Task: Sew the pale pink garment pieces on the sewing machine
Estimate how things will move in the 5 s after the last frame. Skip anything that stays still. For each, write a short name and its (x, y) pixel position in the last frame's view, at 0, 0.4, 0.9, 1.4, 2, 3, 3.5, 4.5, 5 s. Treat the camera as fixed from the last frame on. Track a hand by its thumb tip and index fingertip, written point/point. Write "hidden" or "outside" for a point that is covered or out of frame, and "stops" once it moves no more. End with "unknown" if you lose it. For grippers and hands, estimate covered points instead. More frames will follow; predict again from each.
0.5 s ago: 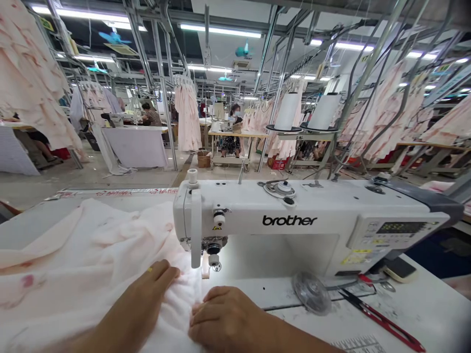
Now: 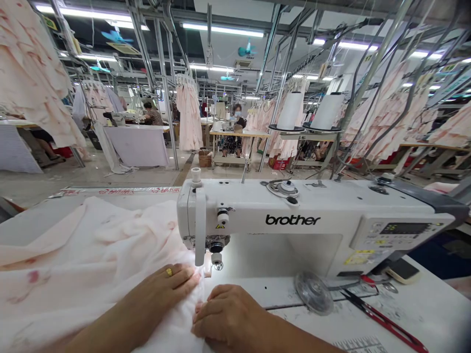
large pale pink garment panel: (107, 263) (112, 260) (114, 267) (111, 270) (111, 272) (109, 274) (108, 269) (110, 266) (111, 263)
left hand: (171, 296)/(205, 282) (182, 266)/(193, 270) (188, 317)/(196, 290) (176, 272)/(158, 296) (187, 294)/(184, 292) (168, 315)/(202, 298) (170, 295)/(203, 276) (180, 285)/(201, 284) (177, 284)/(201, 276)
right hand: (201, 330)/(196, 340) (201, 294)/(200, 308) (212, 290)/(203, 284) (200, 301)/(207, 304) (210, 312)/(210, 313) (208, 312)/(211, 307) (205, 301)/(199, 277) (207, 295)/(210, 290) (203, 297)/(204, 274)

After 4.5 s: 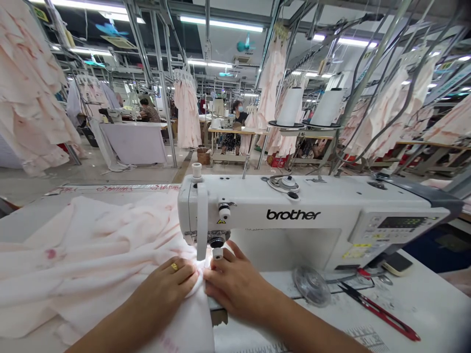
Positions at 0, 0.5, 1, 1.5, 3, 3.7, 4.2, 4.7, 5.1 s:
large pale pink garment panel: (110, 263) (111, 259) (109, 254) (107, 254) (104, 253) (106, 254) (104, 251) stops
left hand: (181, 280)/(202, 279) (177, 280)/(201, 271) (179, 271)/(200, 269) (143, 290)/(169, 283) (185, 289)/(196, 294) (186, 279)/(195, 287) (192, 282)/(197, 290) stops
right hand: (207, 289)/(210, 284) (204, 291)/(204, 269) (200, 330)/(197, 311) outside/(195, 322) (204, 347)/(204, 329) (211, 309)/(199, 298) (211, 298)/(205, 297) (211, 301)/(207, 298) (210, 292)/(200, 280)

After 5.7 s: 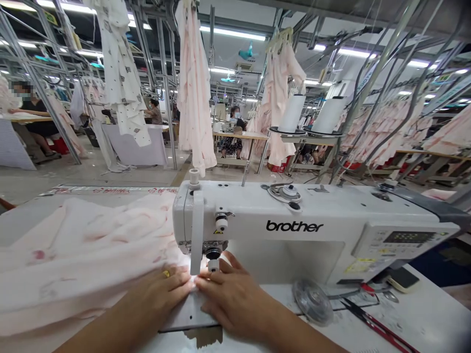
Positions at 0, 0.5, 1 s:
left hand: (171, 293)/(197, 289) (178, 287)/(197, 284) (174, 281)/(197, 266)
right hand: (204, 309)/(194, 287) (197, 316)/(192, 286) (193, 313)/(196, 272)

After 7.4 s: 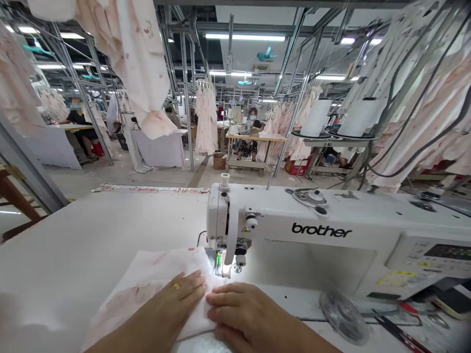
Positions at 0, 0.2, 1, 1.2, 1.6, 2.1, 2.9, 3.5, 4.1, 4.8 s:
small ruffled pink neckline piece: (155, 289) (161, 280) (171, 264) (167, 267) (164, 263) (165, 265) (162, 263) (160, 279) (140, 273) (140, 276)
left hand: (183, 319)/(212, 292) (186, 298)/(217, 285) (198, 276)/(219, 270) (194, 290)/(224, 288) (197, 269)/(219, 272) (211, 277)/(224, 280) (200, 271)/(219, 263) (194, 254)/(212, 250) (181, 294)/(176, 302) (200, 306)/(218, 296)
right hand: (216, 332)/(206, 324) (218, 325)/(210, 314) (224, 303)/(218, 295) (225, 303)/(215, 292) (227, 291)/(222, 279) (224, 288)/(218, 283) (224, 290)/(224, 281) (220, 346)/(222, 327) outside outside/(206, 350)

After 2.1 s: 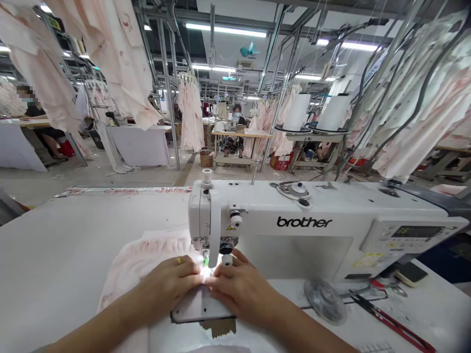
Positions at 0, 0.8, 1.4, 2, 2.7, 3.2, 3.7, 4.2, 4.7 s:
small ruffled pink neckline piece: (144, 275) (141, 272) (138, 290) (112, 287) (112, 292) (117, 283) (124, 277) (133, 267) (138, 263)
left hand: (197, 281)/(210, 282) (186, 274)/(206, 264) (179, 257)/(198, 251) (164, 303)/(159, 312) (185, 312)/(205, 299) (177, 300)/(209, 284) (180, 288)/(210, 274) (182, 279)/(209, 279) (188, 286)/(212, 284)
right hand: (211, 290)/(205, 286) (211, 292)/(211, 282) outside/(209, 332) outside outside (209, 301)/(206, 292) (207, 304)/(208, 287) (209, 306)/(205, 284) (211, 307)/(205, 289)

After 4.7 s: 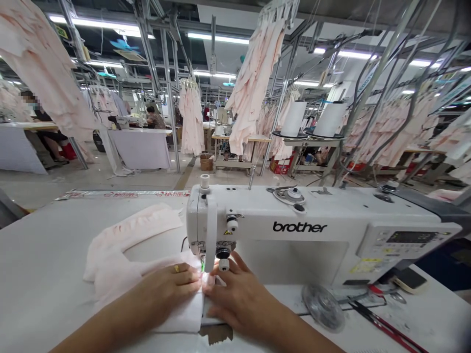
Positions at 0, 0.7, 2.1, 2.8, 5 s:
small ruffled pink neckline piece: (136, 267) (136, 261) (120, 340) (123, 320) hidden
left hand: (186, 291)/(209, 289) (185, 271)/(206, 267) unknown
right hand: (209, 313)/(203, 294) (211, 291)/(210, 280) (201, 318)/(195, 315) (208, 294)/(205, 278) unknown

